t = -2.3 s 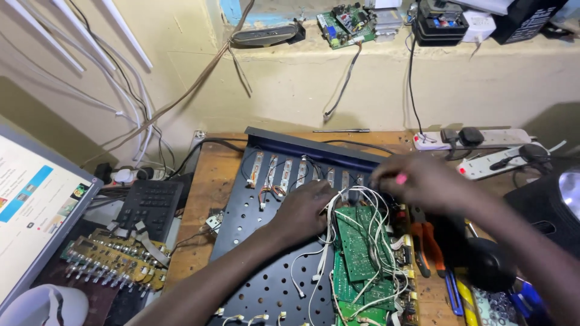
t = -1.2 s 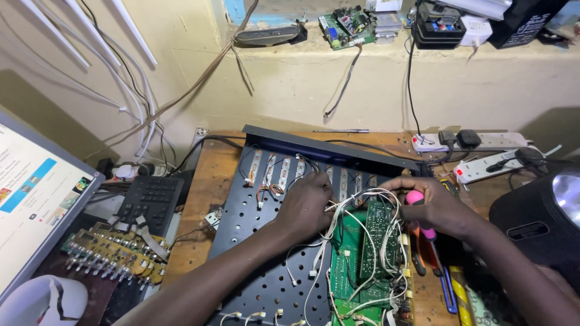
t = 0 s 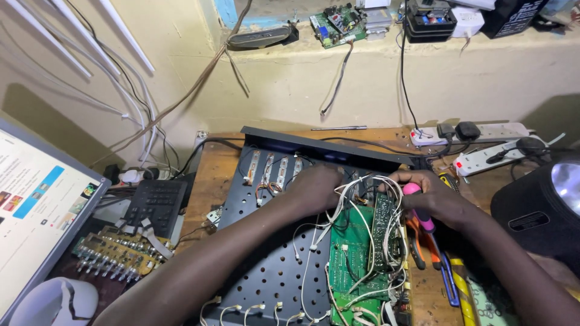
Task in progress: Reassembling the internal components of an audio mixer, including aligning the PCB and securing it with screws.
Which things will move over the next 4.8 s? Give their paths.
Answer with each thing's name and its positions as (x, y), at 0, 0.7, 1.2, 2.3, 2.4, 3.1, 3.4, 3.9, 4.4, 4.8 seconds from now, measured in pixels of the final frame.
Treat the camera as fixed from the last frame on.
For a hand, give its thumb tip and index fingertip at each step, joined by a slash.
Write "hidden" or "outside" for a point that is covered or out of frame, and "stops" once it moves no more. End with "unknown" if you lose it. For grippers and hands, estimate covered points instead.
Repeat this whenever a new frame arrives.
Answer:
small green circuit board: (386, 232) (377, 236) (371, 237) (377, 257) (372, 262) (335, 262) stops
bundle of white wires: (367, 181) (355, 192) (346, 195) (353, 214) (347, 221) (316, 220) stops
left hand: (339, 196)/(332, 194) (326, 207)/(327, 202) (323, 216)/(320, 209) (333, 223)/(329, 227) (333, 223)/(328, 221) (325, 222)/(324, 218) (324, 225)/(323, 220) stops
right hand: (393, 206)/(383, 194) (392, 208)/(376, 195) (386, 203)/(373, 192) (392, 183)/(380, 186) (370, 178)/(364, 187) (343, 202)/(351, 194) (343, 203)/(348, 198) stops

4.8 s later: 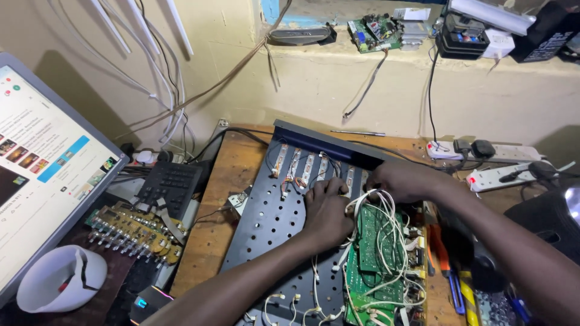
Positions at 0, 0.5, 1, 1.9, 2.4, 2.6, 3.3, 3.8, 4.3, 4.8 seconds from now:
left hand: (350, 215)/(344, 217) (358, 224)/(345, 218) (351, 225)/(348, 223) (349, 227)/(346, 220) (351, 228)/(347, 221) (353, 232)/(349, 224) (348, 235)/(350, 223) (348, 235)/(350, 221) (353, 233)/(351, 224) (354, 233)/(352, 224)
right hand: (366, 199)/(368, 192) (372, 205)/(372, 196) (369, 203)/(373, 198) (378, 200)/(376, 192) (373, 202)/(375, 199) (371, 207)/(374, 198) (372, 206)/(374, 197) (374, 206)/(370, 189) (372, 210)/(371, 190) (379, 190)/(375, 180)

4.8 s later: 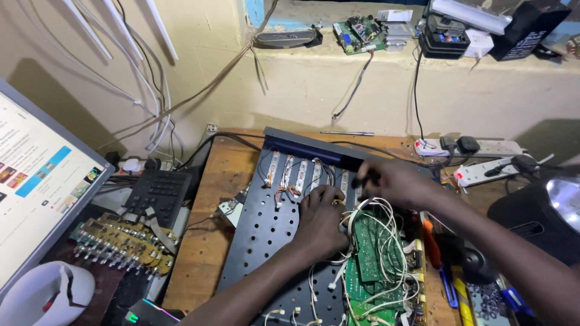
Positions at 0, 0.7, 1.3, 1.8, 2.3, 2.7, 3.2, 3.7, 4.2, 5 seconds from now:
pink-handled screwdriver: hidden (428, 165) (427, 164) (401, 178) (405, 176) (397, 186) (427, 183) (397, 184) (433, 189) (431, 193)
small green circuit board: (378, 249) (379, 251) (410, 251) hidden hidden hidden (418, 273) hidden hidden hidden
bundle of white wires: (372, 204) (373, 203) (412, 213) (362, 259) (359, 261) (415, 267) (407, 249) (394, 263) (389, 273) (389, 273)
left hand: (345, 232)/(343, 224) (350, 247)/(351, 206) (397, 258)/(397, 209) (423, 296)/(435, 254) (418, 311)/(438, 266) (427, 297)/(416, 255) (393, 280)/(415, 245) (408, 287)/(417, 252) (352, 187)/(359, 183) (369, 201)/(367, 200)
right hand: (368, 190)/(364, 179) (448, 106)/(463, 101) (447, 108)/(452, 100) (405, 125)/(418, 120) (423, 124)/(436, 125) (418, 133)/(429, 134) (471, 133)/(485, 135) (433, 142)/(447, 142) (489, 158)/(506, 163) (474, 154)/(491, 153)

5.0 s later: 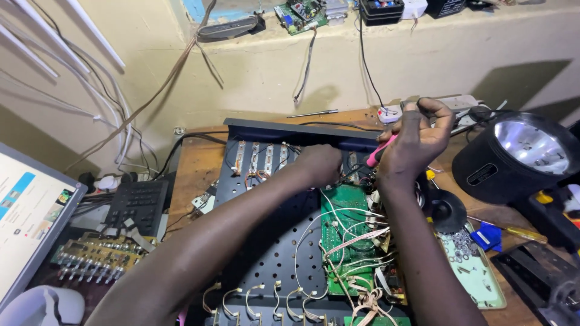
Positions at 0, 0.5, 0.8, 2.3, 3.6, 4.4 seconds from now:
pink-handled screwdriver: (380, 152) (378, 151) (377, 152) (345, 141) hidden hidden
left hand: (335, 174)/(335, 174) (320, 172)/(326, 174) (317, 179)/(318, 179) (306, 193)/(317, 188) (308, 197)/(316, 189) (311, 199)/(316, 189)
right hand: (410, 107)/(424, 104) (413, 105)/(426, 101) (414, 105)/(428, 102) (304, 111)/(293, 106) (327, 173)/(334, 177) (329, 173)/(337, 177)

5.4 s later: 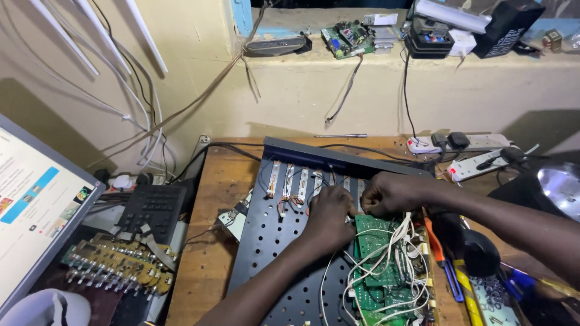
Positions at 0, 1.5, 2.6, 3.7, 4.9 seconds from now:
dark metal mixer chassis: (307, 252) (308, 261) (319, 261) (320, 243) (329, 253)
small green circuit board: (380, 249) (380, 249) (406, 260) (406, 259) (423, 282)
left hand: (349, 228)/(351, 221) (350, 234)/(347, 225) (381, 264)/(380, 248) (388, 272)/(374, 269) (396, 295)/(391, 290)
right hand: (368, 213)/(379, 215) (371, 215)/(381, 221) (387, 221)/(378, 211) (407, 217)/(401, 214) (420, 242)/(401, 220)

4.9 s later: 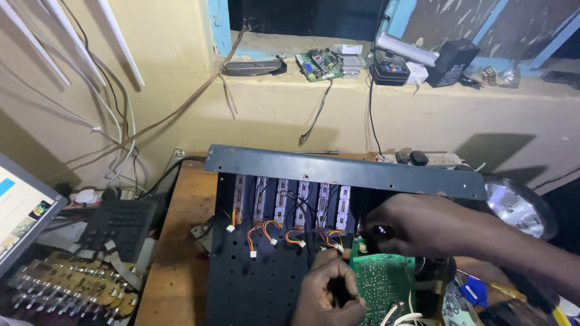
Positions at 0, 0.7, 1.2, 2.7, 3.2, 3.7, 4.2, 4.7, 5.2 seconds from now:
pink-handled screwdriver: hidden hidden hidden hidden hidden hidden hidden (405, 207) (385, 206)
small green circuit board: (384, 286) (382, 285) (382, 284) (377, 281) (378, 284) (376, 282) (374, 281) (365, 268) (363, 267)
left hand: (360, 299)/(354, 294) (358, 302)/(354, 297) (358, 301)/(353, 296) (351, 302)/(349, 295) (352, 301)/(351, 292) (349, 302)/(350, 296) (350, 293)/(349, 289) (343, 281)/(338, 271) (337, 267)/(335, 228)
right hand: (381, 248)/(365, 229) (381, 243)/(368, 236) (382, 243)/(366, 240) (374, 235)/(372, 242) (372, 240)/(357, 240) (375, 239)/(370, 241) (370, 238)/(351, 236) (373, 163)/(372, 153) (404, 153)/(404, 148)

